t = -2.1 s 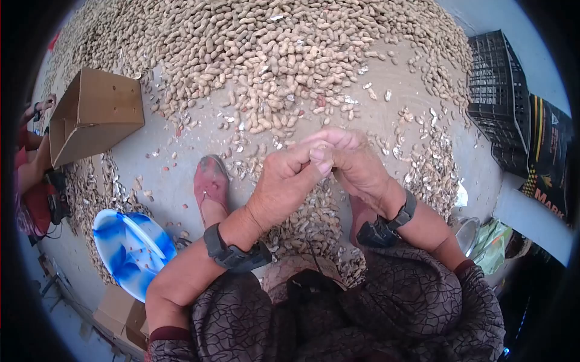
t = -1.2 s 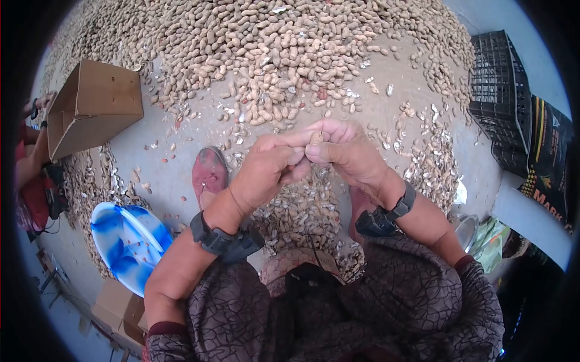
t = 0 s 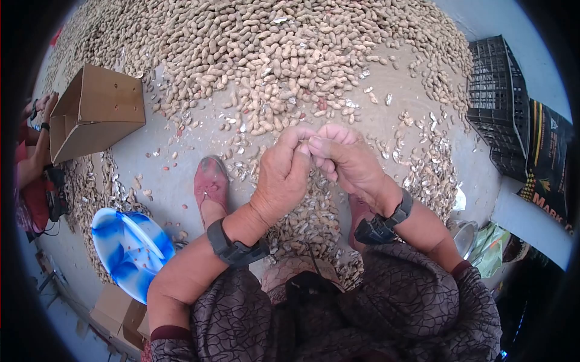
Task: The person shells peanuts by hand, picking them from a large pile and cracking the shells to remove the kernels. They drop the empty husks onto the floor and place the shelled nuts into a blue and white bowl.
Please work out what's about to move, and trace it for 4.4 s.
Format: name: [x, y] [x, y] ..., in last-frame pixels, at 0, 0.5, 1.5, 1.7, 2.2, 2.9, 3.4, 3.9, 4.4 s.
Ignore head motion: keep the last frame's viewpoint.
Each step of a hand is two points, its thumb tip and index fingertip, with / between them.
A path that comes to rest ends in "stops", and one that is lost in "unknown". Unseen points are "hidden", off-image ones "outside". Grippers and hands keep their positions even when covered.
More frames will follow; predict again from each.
peanut pod: [306, 144] [306, 144] [309, 153] [306, 154] [302, 162] [314, 153] [309, 150] [309, 151] [304, 153]
left hand: [307, 144]/[315, 136] [298, 136]/[311, 132] [307, 151]/[309, 161] [300, 146]/[305, 158] [295, 136]/[306, 150] [303, 153]/[315, 145] [304, 155]/[304, 152] [308, 158]/[307, 159] [304, 151]/[304, 154]
right hand: [314, 140]/[313, 150] [318, 140]/[320, 148] [317, 152]/[316, 158] [315, 156]/[316, 159] [307, 174]/[310, 162] [324, 148]/[324, 151] [320, 147]/[318, 151] [317, 155]/[309, 164] [314, 163]/[309, 169]

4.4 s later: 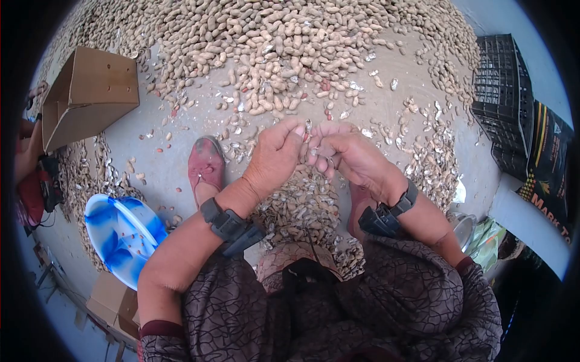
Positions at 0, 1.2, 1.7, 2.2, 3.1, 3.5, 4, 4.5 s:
peanut pod: [307, 134] [306, 134] [319, 137] hidden hidden hidden hidden hidden
handful of red peanut kernels: hidden hidden [300, 147] [270, 154] [275, 158] [275, 160] [276, 157] [271, 161]
left hand: [307, 131]/[307, 135] [298, 124]/[307, 132] [300, 138]/[313, 135] [280, 136]/[284, 139] [282, 139]/[288, 147] [280, 140]/[286, 146] [279, 138]/[289, 149] [277, 144]/[284, 152]
right hand: [317, 145]/[312, 151] [314, 141]/[315, 137] [318, 142]/[316, 135] [329, 148]/[333, 143] [361, 118]/[358, 120] [346, 128]/[350, 125] [326, 132]/[326, 129] [315, 119]/[318, 110]

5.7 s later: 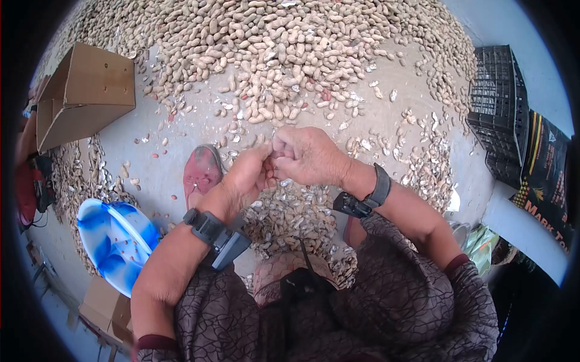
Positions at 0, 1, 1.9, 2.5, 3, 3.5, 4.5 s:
right hand: [285, 161]/[286, 153] [337, 112]/[334, 114] [341, 96]/[341, 101] [320, 110]/[321, 110] [333, 118]/[334, 120] [336, 118]/[335, 121] [337, 112]/[333, 119]

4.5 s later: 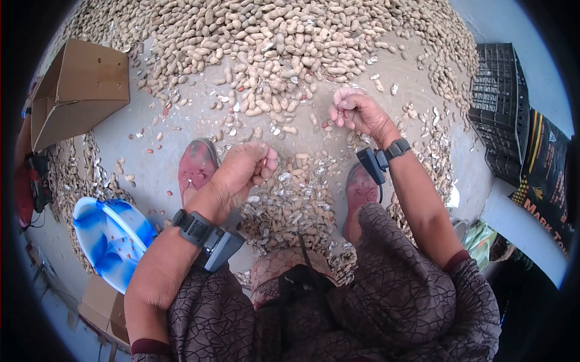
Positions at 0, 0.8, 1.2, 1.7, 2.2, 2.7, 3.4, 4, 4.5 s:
handful of red peanut kernels: [261, 165] [261, 164] [260, 162] [254, 165] [252, 162] [248, 163] [82, 232] hidden hidden
peanut pod: hidden hidden hidden hidden hidden hidden [292, 115] [291, 140] [311, 152]
left hand: [265, 146]/[273, 158] [264, 144]/[273, 155] [259, 130]/[280, 145] [264, 140]/[271, 151] [256, 137]/[267, 150] [254, 139]/[261, 152] [71, 214]/[77, 214] [248, 146]/[252, 135] [312, 149]/[309, 153]
right hand: [338, 105]/[334, 112] [328, 126]/[326, 128] [272, 149]/[263, 149] [306, 97]/[305, 93] [307, 107]/[308, 108] [283, 106]/[287, 101] [297, 119]/[294, 110] [297, 151]/[299, 138] [316, 156]/[320, 150]

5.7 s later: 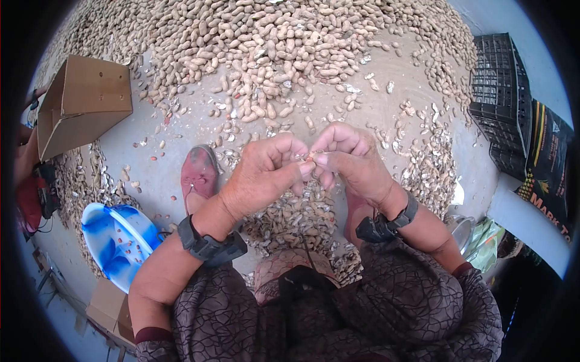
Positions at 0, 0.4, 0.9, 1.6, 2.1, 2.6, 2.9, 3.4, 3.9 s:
peanut pod: [311, 158] [310, 156] [296, 165] hidden hidden hidden hidden hidden hidden
peanut pod: hidden hidden hidden hidden hidden [335, 145] [312, 148] [300, 144] [304, 139]
left hand: [311, 167]/[308, 166] [306, 160]/[312, 156] [289, 162]/[297, 158] [286, 194]/[296, 176] [268, 160]/[281, 160] [280, 156]/[292, 157] [301, 148]/[313, 146] [284, 136]/[291, 137] [296, 145]/[305, 139]
right hand: [320, 156]/[314, 155] [322, 153]/[314, 151] [304, 167]/[308, 167] [293, 181]/[294, 182] [333, 146]/[344, 143] [334, 147]/[338, 148] [319, 146]/[325, 147] [299, 154]/[302, 151] [303, 146]/[298, 131]

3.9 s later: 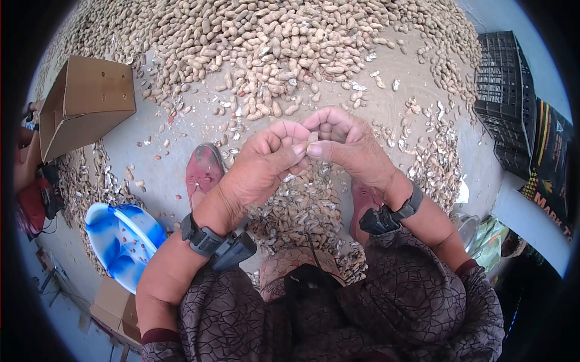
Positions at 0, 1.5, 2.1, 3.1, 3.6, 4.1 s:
peanut pod: [312, 138] [306, 134] [297, 138] [299, 146] [309, 188] hidden
left hand: [304, 144]/[313, 138] [304, 138]/[319, 124] [292, 136]/[305, 129] [294, 139]/[302, 149] [298, 166]/[302, 179] [285, 153]/[295, 158]
right hand: [311, 145]/[305, 130] [318, 128]/[302, 132] [308, 135]/[303, 142] [309, 160]/[310, 154] [316, 180]/[319, 176] [356, 105]/[363, 103]

